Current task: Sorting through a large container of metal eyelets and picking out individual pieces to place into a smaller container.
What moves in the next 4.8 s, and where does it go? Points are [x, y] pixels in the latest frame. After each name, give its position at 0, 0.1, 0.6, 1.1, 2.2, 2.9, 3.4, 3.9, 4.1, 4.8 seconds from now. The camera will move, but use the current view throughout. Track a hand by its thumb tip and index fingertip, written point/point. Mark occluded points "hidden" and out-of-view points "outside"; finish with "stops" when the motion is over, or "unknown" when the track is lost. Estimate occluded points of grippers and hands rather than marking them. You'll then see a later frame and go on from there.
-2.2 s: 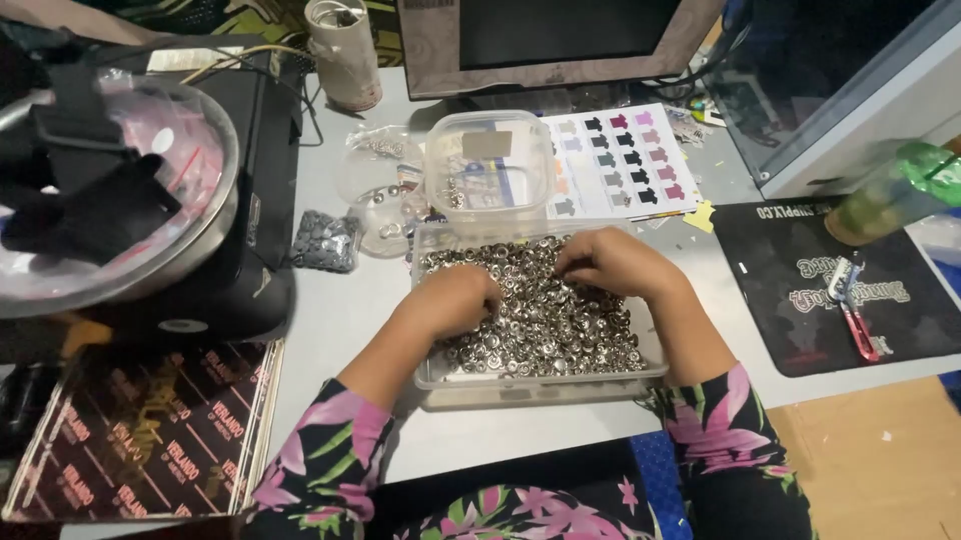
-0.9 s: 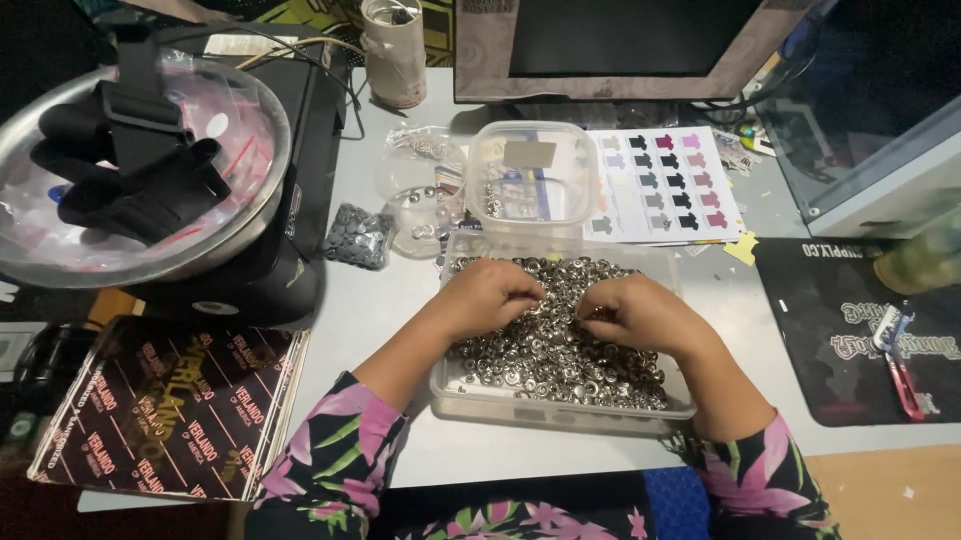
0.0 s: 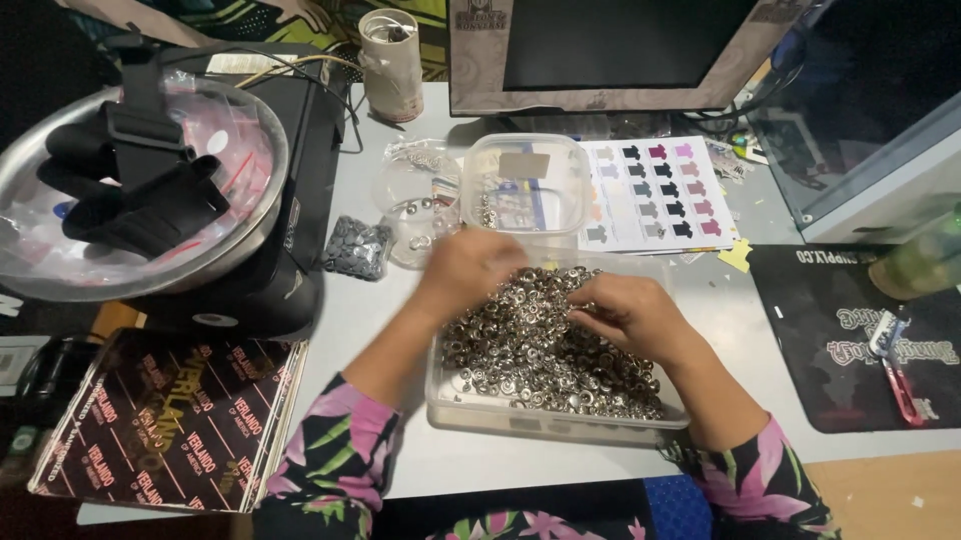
silver metal eyelet: hidden hidden hidden hidden [500, 244] [410, 195] hidden hidden hidden hidden
silver metal eyelet: hidden hidden hidden hidden hidden hidden [562, 295] [499, 255] [476, 240] [405, 195]
left hand: [524, 264]/[524, 256] [457, 211]/[457, 204] [435, 211]/[426, 189] [503, 331]/[516, 329] [498, 260]/[503, 248] [403, 194]/[407, 187] [563, 301]/[549, 286] [540, 285]/[538, 289] [446, 214]/[448, 219] [395, 204]/[395, 215]
right hand: [571, 308]/[567, 304] [570, 309]/[567, 308] [571, 318]/[573, 317] [587, 295]/[586, 290] [582, 325]/[579, 317] [584, 314]/[581, 310] [573, 298]/[570, 298] [573, 303]/[567, 299] [577, 319]/[571, 316] [575, 330]/[573, 326]

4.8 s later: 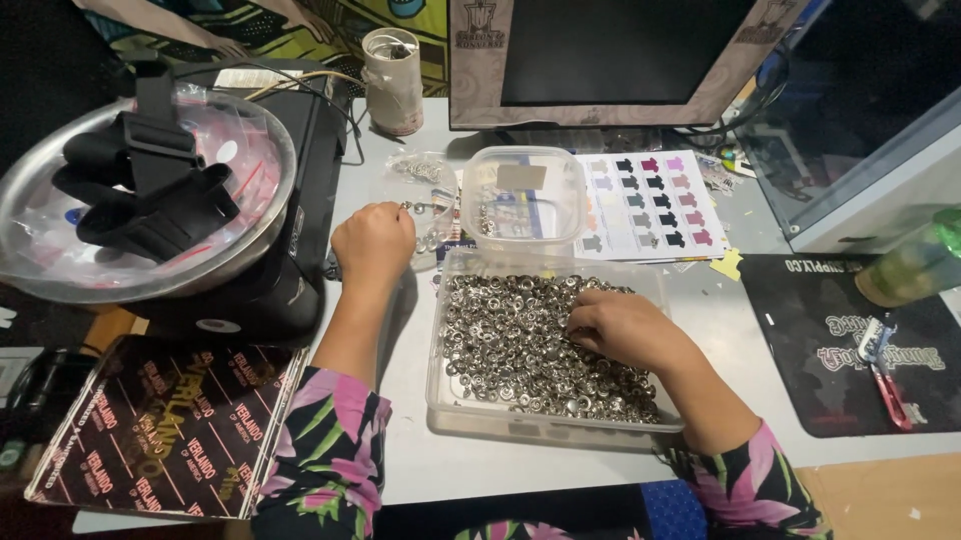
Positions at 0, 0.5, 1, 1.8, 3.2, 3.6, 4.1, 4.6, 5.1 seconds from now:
silver metal eyelet: hidden hidden [550, 316] [432, 206] hidden hidden hidden hidden hidden
silver metal eyelet: hidden hidden hidden hidden [556, 316] [546, 303] [520, 261] [430, 205] [414, 210]
left hand: [398, 216]/[397, 226] [400, 217]/[402, 224] [545, 320]/[536, 315] [426, 213]/[424, 211] [551, 324]/[550, 313] [549, 304]/[531, 314] [519, 270]/[519, 269] [427, 211]/[425, 207] [410, 215]/[407, 225]
right hand: [573, 340]/[571, 336] [580, 338]/[574, 333] [568, 324]/[564, 323] [586, 327]/[580, 317] [567, 316]/[572, 315] [567, 311]/[558, 303] [573, 327]/[550, 319] [577, 330]/[557, 308] [574, 332]/[557, 303]

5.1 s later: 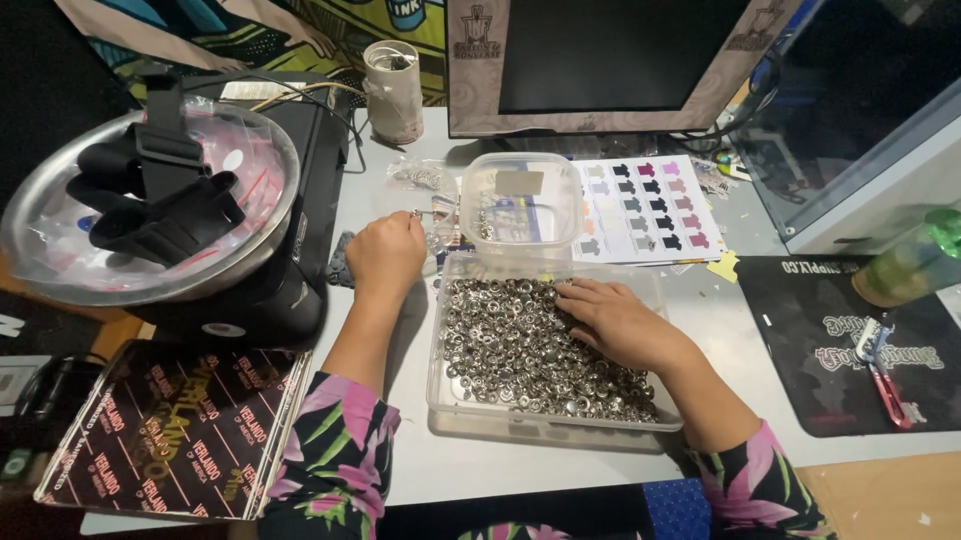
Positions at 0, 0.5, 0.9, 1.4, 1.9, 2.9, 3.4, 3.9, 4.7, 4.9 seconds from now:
silver metal eyelet: hidden hidden hidden [538, 295] [521, 278] [415, 220] hidden hidden hidden hidden
left hand: [410, 221]/[407, 232] [446, 233]/[440, 229] [524, 313]/[520, 308] [533, 305]/[537, 301] [520, 279]/[518, 277] [418, 222]/[414, 227] [426, 227]/[424, 226] [516, 315]/[523, 309] [499, 332]/[517, 319] [494, 329]/[505, 326]
right hand: [572, 334]/[556, 306] [571, 325]/[565, 315] [562, 329]/[560, 327] [551, 318]/[547, 313] [561, 303]/[555, 303] [573, 314]/[543, 310] [572, 319]/[551, 318] [569, 324]/[558, 323] stops

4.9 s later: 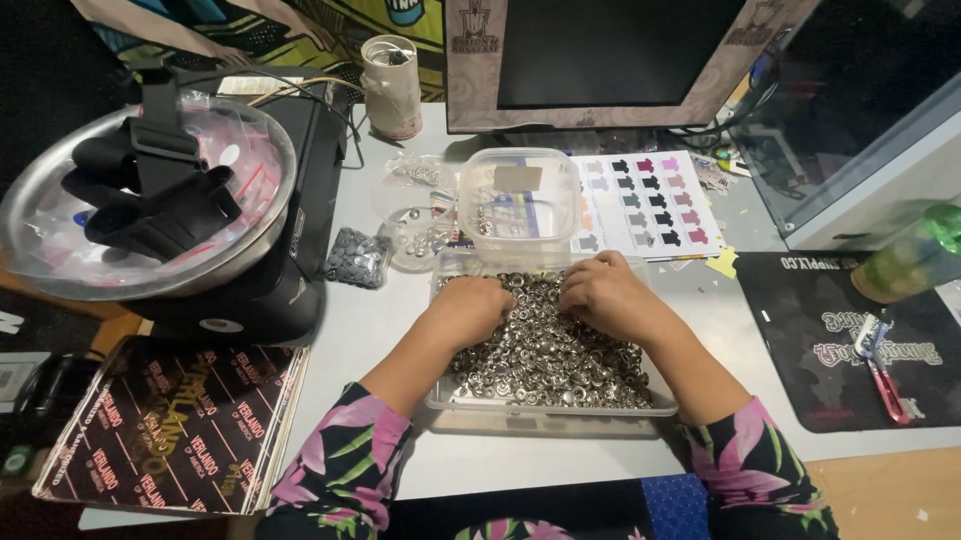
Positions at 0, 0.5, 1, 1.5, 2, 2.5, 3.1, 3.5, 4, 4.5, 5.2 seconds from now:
silver metal eyelet: hidden hidden hidden hidden [546, 305] [530, 290] [494, 240] [411, 205] [408, 206] hidden hidden
left hand: [494, 321]/[504, 317] [509, 278]/[510, 277] [416, 211]/[413, 212] [475, 246]/[476, 236] [547, 312]/[544, 301] [535, 293]/[529, 292] [499, 246]/[494, 246] [409, 212]/[407, 211] [408, 215]/[404, 218] [439, 221]/[435, 222] [545, 311]/[538, 305]
right hand: [570, 313]/[563, 314] [565, 299]/[560, 302] [564, 298]/[565, 300] [562, 294]/[562, 298] [555, 304]/[556, 314] [572, 291]/[561, 290] [583, 300]/[563, 288] [575, 306]/[558, 301] [577, 313]/[564, 314] [573, 318]/[560, 319] [556, 309]/[545, 306]

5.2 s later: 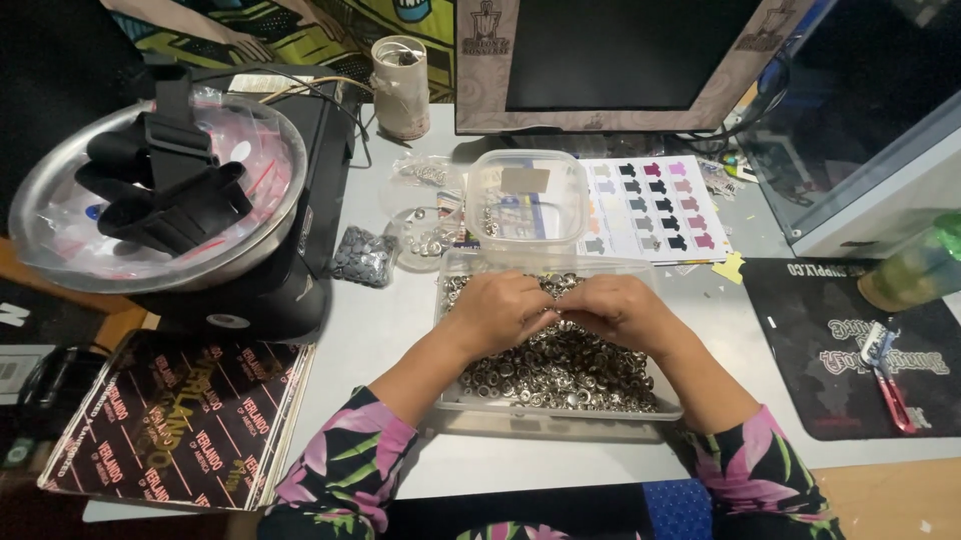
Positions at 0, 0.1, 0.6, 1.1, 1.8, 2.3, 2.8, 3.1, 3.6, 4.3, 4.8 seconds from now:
silver metal eyelet: [556, 306] [557, 309] [497, 233] [411, 207] [417, 212] hidden hidden hidden hidden hidden hidden
silver metal eyelet: hidden hidden hidden hidden hidden hidden [551, 305] [548, 304] [535, 285] [515, 260] [414, 209]
left hand: [553, 313]/[547, 307] [553, 310]/[545, 308] [497, 245]/[493, 252] [406, 214]/[405, 220] [407, 218]/[406, 224] [521, 286]/[524, 275] [547, 314]/[550, 310] [545, 310]/[549, 308] [536, 292]/[529, 300] [509, 264]/[508, 269] [408, 217]/[411, 222]
right hand: [564, 311]/[553, 309] [565, 312]/[553, 308] [575, 301]/[565, 297] [576, 316]/[575, 308] [579, 317]/[582, 309] [560, 315]/[554, 311] [562, 314]/[549, 307] [564, 314]/[549, 305] [562, 314]/[547, 305] [555, 324]/[552, 322] [574, 314]/[567, 311]

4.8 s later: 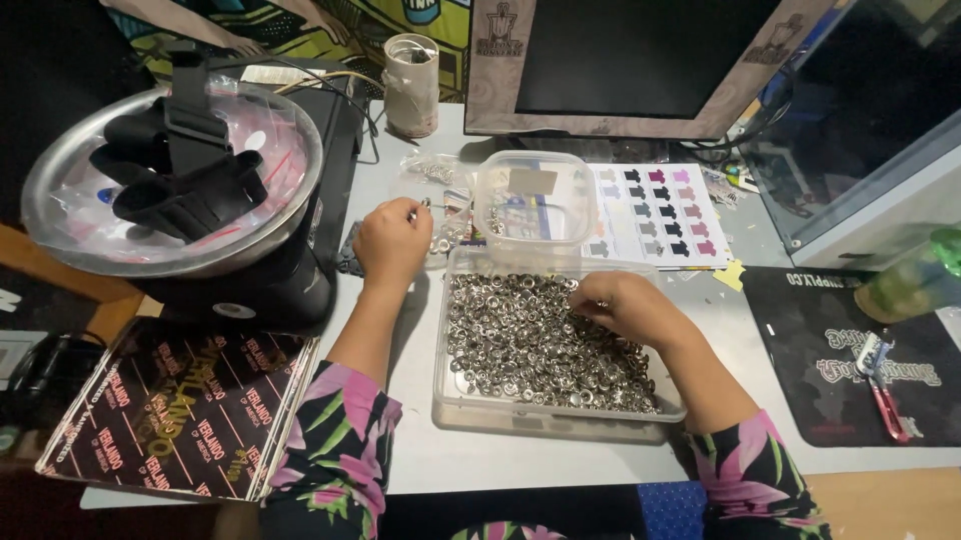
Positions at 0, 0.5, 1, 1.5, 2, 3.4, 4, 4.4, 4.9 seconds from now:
silver metal eyelet: hidden hidden [552, 306] [549, 280] [441, 209] hidden hidden hidden hidden
left hand: [418, 212]/[421, 217] [443, 220]/[443, 218] [552, 312]/[553, 292] [540, 287]/[539, 284] [444, 215]/[440, 205] [563, 333]/[559, 323] [554, 326]/[551, 331] stops
right hand: [580, 314]/[573, 310] [578, 307]/[567, 301] [568, 323]/[552, 309] [573, 315]/[555, 297] [585, 341]/[579, 329] [576, 334]/[563, 326] [575, 322]/[565, 312] [578, 331]/[572, 328] [573, 334]/[571, 326]

